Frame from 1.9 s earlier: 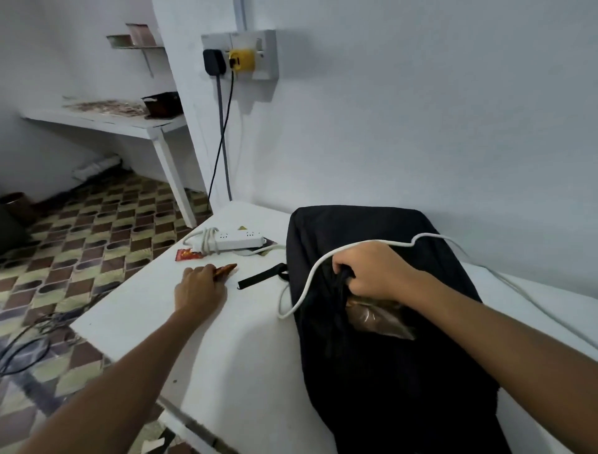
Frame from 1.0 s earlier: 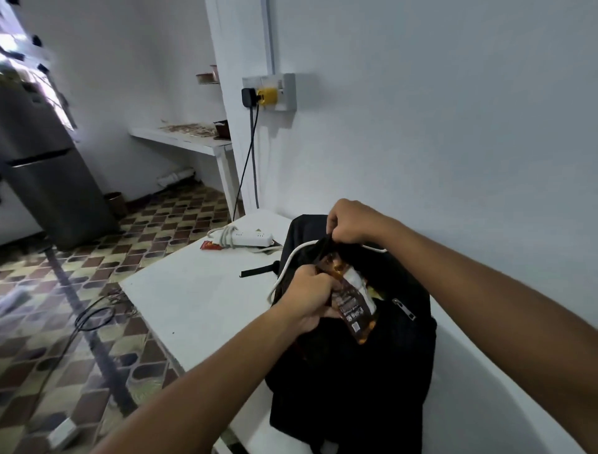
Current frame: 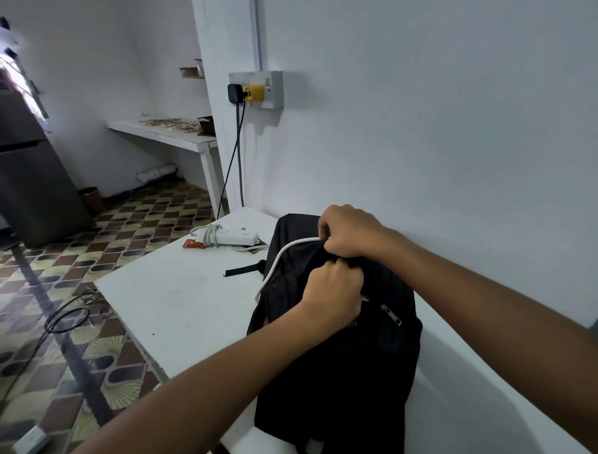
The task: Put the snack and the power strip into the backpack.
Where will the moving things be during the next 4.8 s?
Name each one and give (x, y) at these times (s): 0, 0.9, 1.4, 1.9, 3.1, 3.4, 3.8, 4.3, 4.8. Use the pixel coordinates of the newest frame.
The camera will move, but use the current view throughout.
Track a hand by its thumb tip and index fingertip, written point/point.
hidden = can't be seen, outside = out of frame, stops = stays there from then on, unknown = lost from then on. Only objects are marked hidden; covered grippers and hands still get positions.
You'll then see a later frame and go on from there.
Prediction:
purple and gold sachet: (254, 238) (254, 238) (254, 238) (254, 238) (254, 238) (254, 238) (255, 246) (258, 241) (309, 210)
white power strip with cord: (230, 237) (230, 237) (230, 237) (228, 238) (216, 271) stops
black backpack: (336, 342) (338, 340) (336, 309) (322, 291) (326, 293) (322, 294) (322, 293) (322, 296) (330, 318)
left hand: (353, 290)/(349, 278) (350, 314)/(349, 295) (236, 257)/(238, 253) (213, 245)/(216, 230) (201, 288)/(211, 255) (231, 249)/(236, 236) (243, 247)/(253, 236) (246, 250)/(245, 239) (276, 225)/(285, 206)
right hand: (335, 241)/(321, 241) (323, 259)/(316, 261) (308, 273)/(306, 268) (302, 272)/(296, 270) (301, 275)/(299, 272) (297, 274)/(294, 271) (299, 273)/(300, 271) (296, 274)/(303, 270) (301, 279)/(310, 273)

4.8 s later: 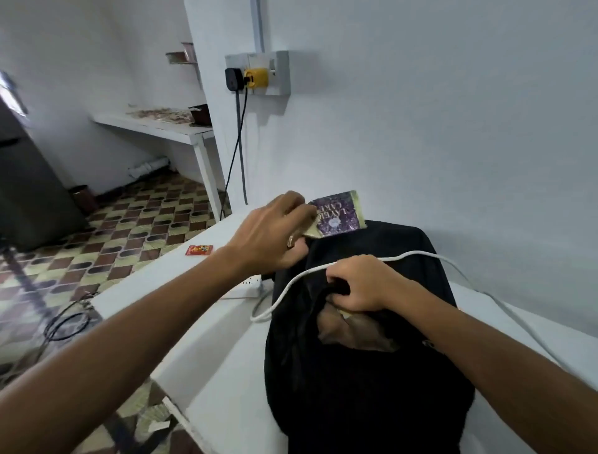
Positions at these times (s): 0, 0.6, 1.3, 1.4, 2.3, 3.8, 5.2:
purple and gold sachet: (335, 215) (387, 313) hidden hidden hidden hidden hidden
small red snack packet: (199, 250) (199, 250) (199, 250) (199, 250) hidden (316, 253) hidden
black backpack: (367, 342) (402, 400) (411, 402) (412, 403) (368, 321) (362, 331) (425, 414)
left hand: (299, 237)/(308, 213) (347, 327)/(347, 327) (390, 307)/(380, 302) (399, 306)/(384, 303) (215, 256)/(218, 250) (306, 256)/(312, 241) (334, 327)/(329, 314)
right hand: (328, 296)/(338, 288) (364, 262)/(348, 264) (369, 261)/(355, 260) (370, 263)/(355, 262) (331, 289)/(338, 277) (323, 278)/(335, 273) (372, 299)/(367, 296)

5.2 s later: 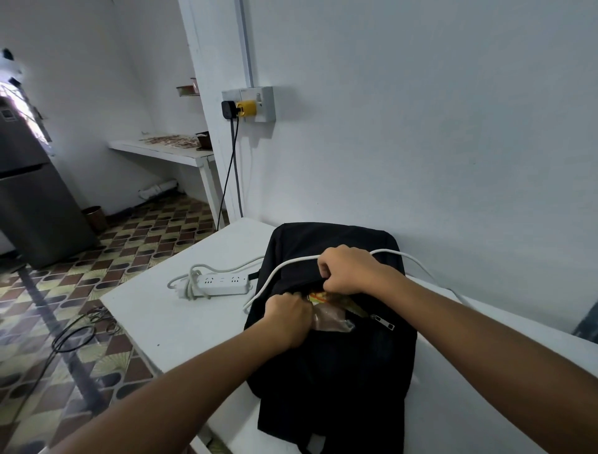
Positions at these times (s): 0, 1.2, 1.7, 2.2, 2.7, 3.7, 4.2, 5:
white power strip with cord: (217, 285) (214, 282) (202, 239) (195, 151) (201, 149) (222, 181) (220, 198) (231, 200)
black backpack: (334, 339) (151, 198) stops
left hand: (302, 311)/(300, 302) (204, 300)/(198, 270) (186, 249)/(185, 222) (187, 167)/(189, 131) (194, 144)/(209, 144) (206, 133)/(226, 142) (208, 164)/(226, 163) (218, 175)/(221, 166)
right hand: (328, 282)/(324, 279) (237, 284)/(236, 278) (213, 254)/(217, 220) (206, 170)/(200, 123) (208, 165)/(202, 115) (200, 136)/(224, 160) (214, 161)/(227, 168) (231, 146)/(230, 163)

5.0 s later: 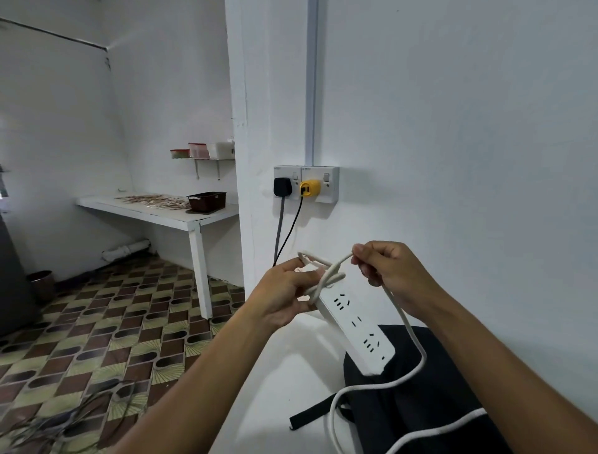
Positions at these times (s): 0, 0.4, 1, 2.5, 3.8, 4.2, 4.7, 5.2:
white power strip with cord: (348, 316) (349, 303) (312, 247) (323, 265) (324, 289) (324, 276) (318, 264) (354, 307)
left hand: (325, 279)/(327, 266) (310, 268)/(317, 262) (307, 233)/(296, 217) (285, 249)/(280, 247) (279, 262)/(298, 263) (279, 258)/(279, 260) (301, 238)/(290, 226) (312, 256)/(326, 260)
right hand: (353, 244)/(352, 266) (354, 255)/(352, 271) (304, 294)/(298, 293) (312, 299)/(301, 284) (342, 267)/(336, 263) (330, 317)/(310, 301) (336, 309)/(330, 301) (361, 272)/(363, 277)

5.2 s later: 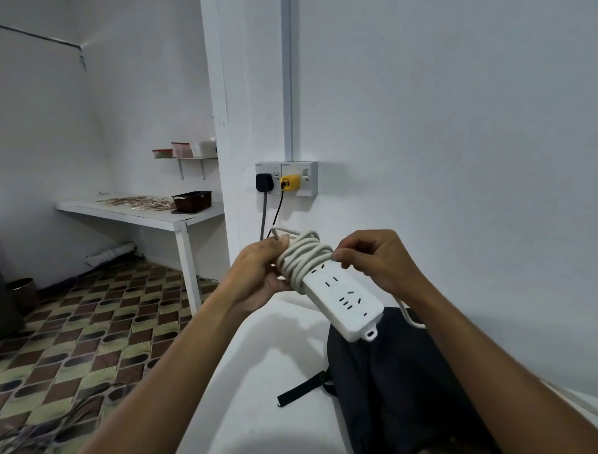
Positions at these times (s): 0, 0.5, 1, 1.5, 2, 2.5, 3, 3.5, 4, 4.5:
white power strip with cord: (328, 285) (326, 242) (349, 240) (382, 251) (512, 281) outside outside outside outside outside
left hand: (289, 241)/(303, 245) (287, 230)/(289, 232) (338, 219)/(324, 206) (368, 212)/(366, 203) (518, 240)/(517, 228) outside outside outside outside outside
right hand: (332, 253)/(335, 257) (339, 280)/(323, 259) (358, 283)/(357, 282) (375, 269)/(394, 236) (499, 271)/(517, 266) outside outside outside outside outside

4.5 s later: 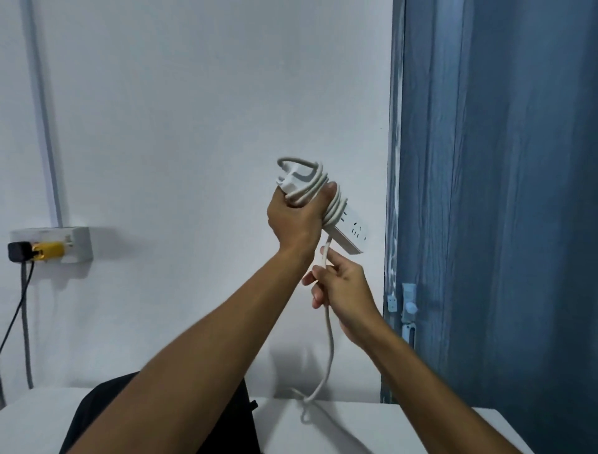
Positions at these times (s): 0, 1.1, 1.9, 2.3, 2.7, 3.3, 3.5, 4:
white power strip with cord: (327, 206) (339, 161) (320, 237) (299, 245) (307, 265) (296, 305) (301, 292) (282, 258)
left hand: (334, 183)/(310, 182) (351, 124)/(345, 122) (304, 213)/(302, 213) (299, 222)/(282, 221) (327, 258)/(308, 237) (305, 272)/(310, 275) (299, 256)/(308, 258) (271, 238)/(264, 240)
right hand: (315, 266)/(308, 248) (340, 164)/(347, 160) (345, 262)/(336, 247) (296, 304)/(290, 291) (314, 308)/(309, 309) (313, 286)/(316, 284) (325, 273)/(321, 269) (301, 320)/(297, 296)

